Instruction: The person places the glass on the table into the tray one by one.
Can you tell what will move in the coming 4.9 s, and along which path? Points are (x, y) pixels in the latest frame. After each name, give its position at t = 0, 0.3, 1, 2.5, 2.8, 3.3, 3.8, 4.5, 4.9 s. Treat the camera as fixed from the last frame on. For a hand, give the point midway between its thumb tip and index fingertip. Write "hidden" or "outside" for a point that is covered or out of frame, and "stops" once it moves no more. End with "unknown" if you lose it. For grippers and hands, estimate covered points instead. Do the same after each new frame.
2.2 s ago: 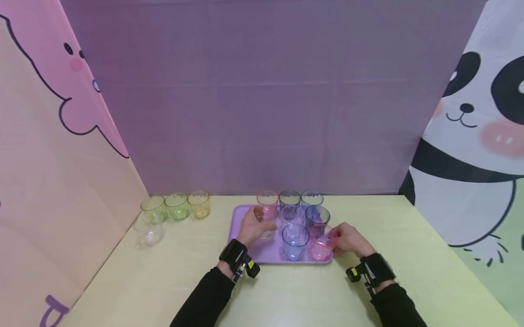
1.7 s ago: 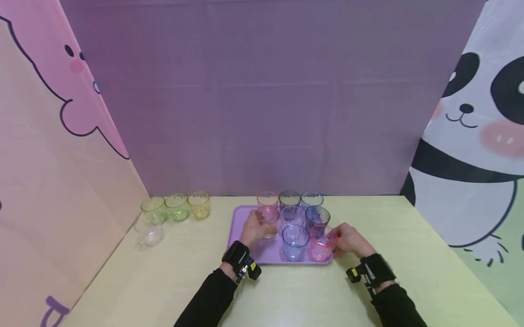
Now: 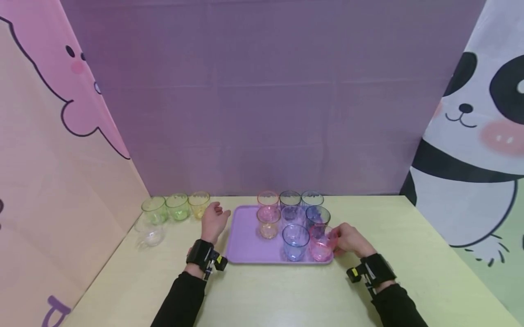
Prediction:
clear glass: (150, 232) (150, 232) (150, 232) (150, 229) (150, 226) (160, 219) (186, 218) (227, 225) (250, 238)
left hand: (226, 206) (209, 205) (193, 205) (152, 224) (152, 222) (165, 208) (192, 206) (236, 216) (259, 231)

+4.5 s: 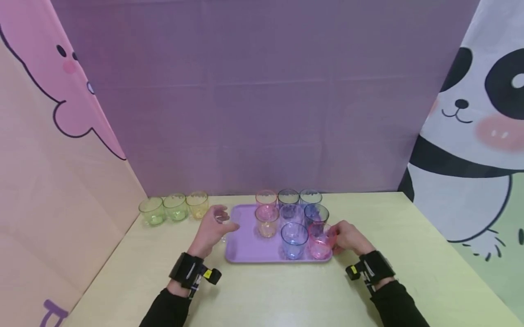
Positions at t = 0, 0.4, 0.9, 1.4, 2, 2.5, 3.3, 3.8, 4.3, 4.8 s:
clear glass: (226, 225) (249, 237) (261, 243) (266, 242) stops
left hand: (234, 216) (257, 231) (268, 238) (269, 240) (266, 241) (230, 217) (163, 204) (151, 207) (148, 208) (152, 206)

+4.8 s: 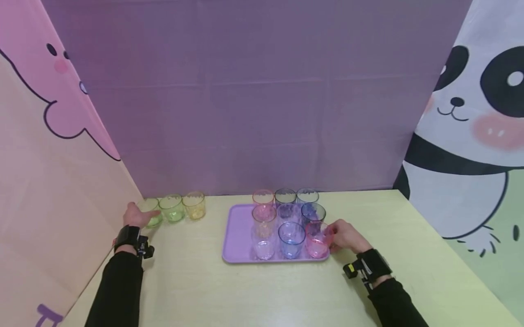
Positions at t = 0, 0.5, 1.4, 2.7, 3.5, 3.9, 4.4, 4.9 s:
green glass: (150, 213) (149, 213) (148, 210) (221, 201) (238, 204) stops
left hand: (147, 207) (147, 209) (154, 198) (227, 191) (242, 199) stops

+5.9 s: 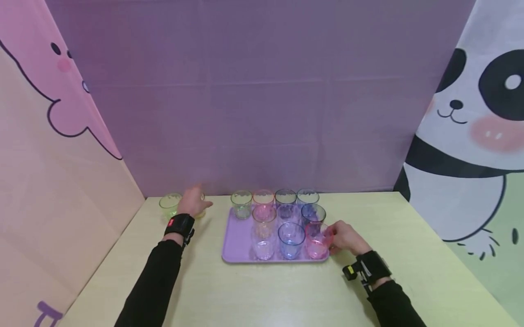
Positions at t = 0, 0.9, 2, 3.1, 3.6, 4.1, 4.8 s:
yellow glass: (199, 204) (202, 204) (211, 205) (219, 212) (231, 216) (234, 218) (239, 221)
left hand: (210, 195) (206, 202) (216, 199) (228, 205) (238, 210) (240, 212) (242, 216)

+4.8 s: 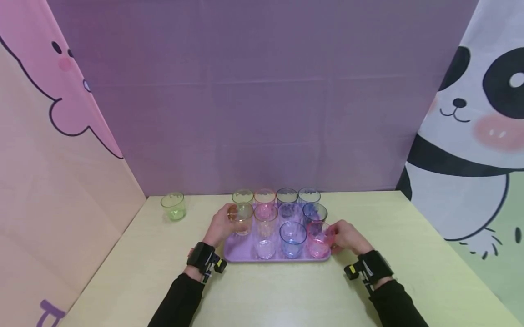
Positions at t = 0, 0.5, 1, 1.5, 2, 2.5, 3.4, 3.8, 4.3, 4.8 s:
green glass: (174, 207) (174, 207) (174, 207) (174, 207) (174, 207) (174, 207) (175, 206) (175, 207) (175, 208) (182, 213)
left hand: (243, 215) (244, 217) (242, 216) (233, 206) (198, 196) (177, 202) (174, 202) (174, 201) (175, 200) (188, 203)

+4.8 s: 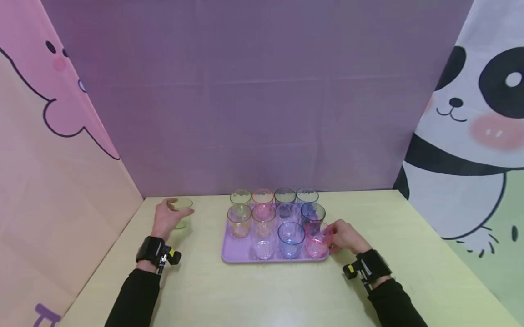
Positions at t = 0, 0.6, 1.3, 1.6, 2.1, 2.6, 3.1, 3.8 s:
green glass: (180, 213) (181, 215) (191, 221) (192, 220) (207, 227) (218, 234) (230, 241) (235, 242)
left hand: (186, 204) (186, 205) (198, 211) (201, 212) (216, 219) (228, 230) (236, 237) (240, 240)

